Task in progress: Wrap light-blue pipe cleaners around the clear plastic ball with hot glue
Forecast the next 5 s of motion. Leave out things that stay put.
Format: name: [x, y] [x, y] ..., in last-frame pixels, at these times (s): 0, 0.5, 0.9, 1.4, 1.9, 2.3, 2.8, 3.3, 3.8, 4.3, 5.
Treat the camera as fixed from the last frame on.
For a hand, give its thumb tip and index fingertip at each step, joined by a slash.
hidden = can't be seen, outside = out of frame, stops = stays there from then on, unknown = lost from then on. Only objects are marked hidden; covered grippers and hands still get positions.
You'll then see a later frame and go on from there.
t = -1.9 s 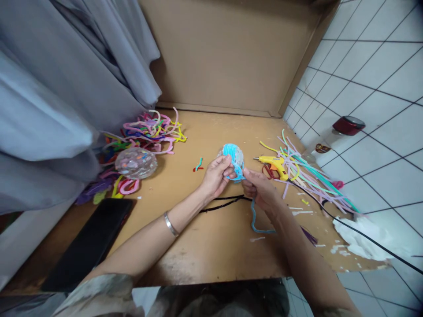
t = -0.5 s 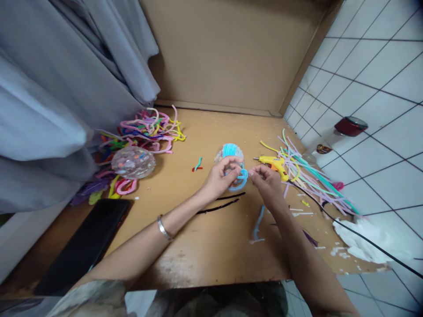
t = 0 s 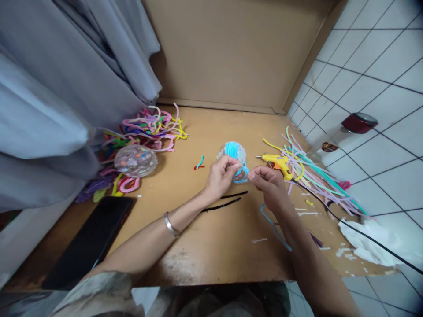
long light-blue pipe cleaner: [266, 216] [257, 225] [263, 221] [293, 198] [269, 204] [263, 207] [251, 204] [248, 203] [258, 205] [255, 202] [256, 207]
looped light-blue pipe cleaner: [241, 175] [242, 173] [243, 172] [245, 180] [250, 182] [244, 171] [248, 174] [245, 172] [246, 174] [247, 172] [240, 172]
left hand: [243, 166]/[238, 169] [244, 165]/[238, 170] [244, 164]/[238, 168] [245, 179]/[245, 180] [250, 175]/[244, 176] [242, 171]/[236, 177] [249, 170]/[247, 177] [248, 170]/[241, 170] [245, 174]/[241, 174] [249, 174]/[239, 174] [243, 166]/[231, 168]
right hand: [248, 174]/[250, 181] [248, 175]/[245, 183] [249, 173]/[247, 175] [254, 171]/[250, 176] [255, 167]/[258, 173] [243, 176]/[248, 177] [251, 172]/[250, 177] [249, 170]/[250, 177] [249, 172]/[247, 172] [250, 173]/[256, 184] [249, 173]/[248, 174]

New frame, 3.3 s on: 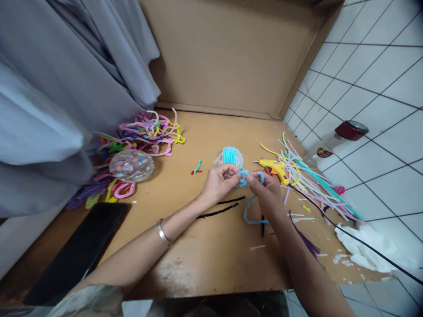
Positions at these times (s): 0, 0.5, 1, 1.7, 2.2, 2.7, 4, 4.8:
long light-blue pipe cleaner: [247, 210] [256, 212] [253, 208] [254, 214] [236, 214] [240, 227] hidden [254, 232]
short light-blue pipe cleaner: hidden hidden hidden hidden hidden hidden [247, 170] [243, 178]
looped light-blue pipe cleaner: [243, 178] [244, 180] [245, 178] [238, 178] [240, 177] [247, 188] [245, 179] [239, 208]
left hand: [246, 176]/[239, 176] [243, 180]/[239, 180] [247, 180]/[237, 180] [241, 173]/[229, 174] [240, 175]/[230, 172] [246, 192]/[238, 186] [245, 177]/[242, 180] [241, 199]/[241, 203]
right hand: [247, 176]/[248, 183] [247, 178]/[245, 178] [248, 179]/[254, 190] [247, 179]/[246, 180] [258, 170]/[257, 182] [254, 176]/[260, 187] unknown

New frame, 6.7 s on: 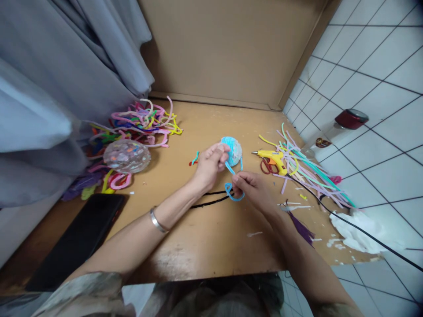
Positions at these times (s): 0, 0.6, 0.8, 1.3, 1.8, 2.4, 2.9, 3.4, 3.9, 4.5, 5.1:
clear plastic ball wrapped with light-blue pipe cleaners: [230, 151] [230, 151] [230, 151] [230, 151] [230, 151] [230, 151] [227, 148] [222, 142] stops
long light-blue pipe cleaner: [231, 170] [224, 167] [224, 169] [228, 170] [225, 171] [234, 187] [235, 188] [233, 184] [235, 184] [226, 159] [220, 164]
left hand: [226, 143]/[226, 151] [197, 138]/[194, 139] [195, 141]/[193, 141] [194, 138]/[191, 140] [194, 143]/[193, 144] [204, 147]/[203, 149] [210, 145]/[210, 148] [207, 144]/[206, 146] [204, 147]/[203, 150] [212, 145]/[215, 149] [210, 141]/[211, 147]
right hand: [232, 176]/[236, 190] [239, 176]/[237, 187] [239, 179]/[239, 189] [248, 185]/[246, 189] [248, 186]/[245, 189] [228, 168]/[246, 133] [222, 160]/[232, 133] [218, 154]/[229, 128] [224, 153]/[235, 132] [227, 163]/[223, 168] [225, 168]/[222, 174]

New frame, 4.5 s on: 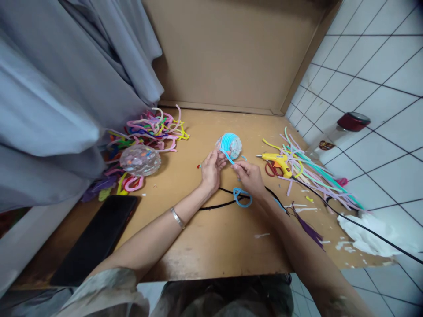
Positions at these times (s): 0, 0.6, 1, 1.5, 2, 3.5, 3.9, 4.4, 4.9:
long light-blue pipe cleaner: [232, 162] [226, 166] [229, 166] [212, 167] [214, 199] [215, 202] [211, 195] stops
short light-blue pipe cleaner: [244, 158] [244, 158] [244, 158] [244, 158] [243, 167] [224, 162] [220, 165] [220, 164] [217, 175]
left hand: [219, 149]/[222, 153] [217, 145]/[218, 151] [224, 144]/[226, 154] [179, 131]/[182, 138] [211, 151]/[212, 152] [217, 134]/[218, 145] [212, 133]/[214, 143] [214, 135]/[216, 144] [222, 144]/[220, 150]
right hand: [233, 166]/[229, 170] [231, 170]/[228, 176] [233, 168]/[229, 174] [235, 184]/[235, 195] [244, 175]/[243, 181] [233, 175]/[237, 178] [242, 167]/[241, 181] [228, 180]/[227, 190] [233, 182]/[241, 191]

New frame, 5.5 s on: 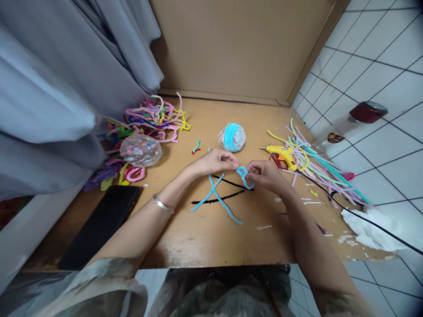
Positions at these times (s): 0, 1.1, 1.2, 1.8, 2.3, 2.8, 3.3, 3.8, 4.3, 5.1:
looped light-blue pipe cleaner: [243, 175] [248, 159] [248, 159] [251, 159] [250, 159] [250, 175] [254, 165] [251, 162] [246, 161] [249, 157]
left hand: [238, 169]/[238, 169] [242, 157]/[246, 156] [243, 156]/[245, 157] [251, 159]/[244, 158] [246, 157]/[240, 157] [260, 164]/[248, 167] [254, 167]/[251, 162] [252, 162]/[242, 161] [245, 160]/[240, 166] [247, 167]/[248, 170]
right hand: [244, 177]/[245, 178] [254, 157]/[253, 161] [254, 155]/[254, 159] [259, 149]/[265, 162] [259, 150]/[266, 163] [257, 161]/[261, 167] [262, 154]/[269, 164] [264, 156]/[270, 167] [251, 161]/[249, 167] [248, 165]/[246, 167]

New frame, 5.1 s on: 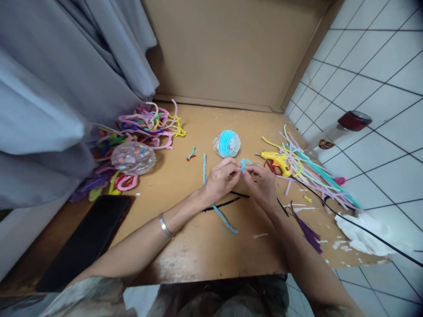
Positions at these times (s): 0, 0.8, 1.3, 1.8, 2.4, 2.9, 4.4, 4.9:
looped light-blue pipe cleaner: [244, 165] [242, 164] [243, 171] [244, 171] [245, 170] [246, 170] [253, 172] [240, 168]
left hand: [243, 174]/[243, 177] [238, 166]/[237, 169] [240, 167]/[238, 175] [240, 170]/[239, 177] [245, 168]/[239, 175] [246, 169]/[240, 172] [243, 168]/[234, 170] [224, 150]/[219, 152]
right hand: [243, 172]/[241, 174] [241, 174]/[240, 175] [243, 168]/[242, 170] [244, 172]/[246, 173] [249, 171]/[249, 173] [243, 172]/[243, 176] [252, 163]/[258, 174] [247, 170]/[248, 178]

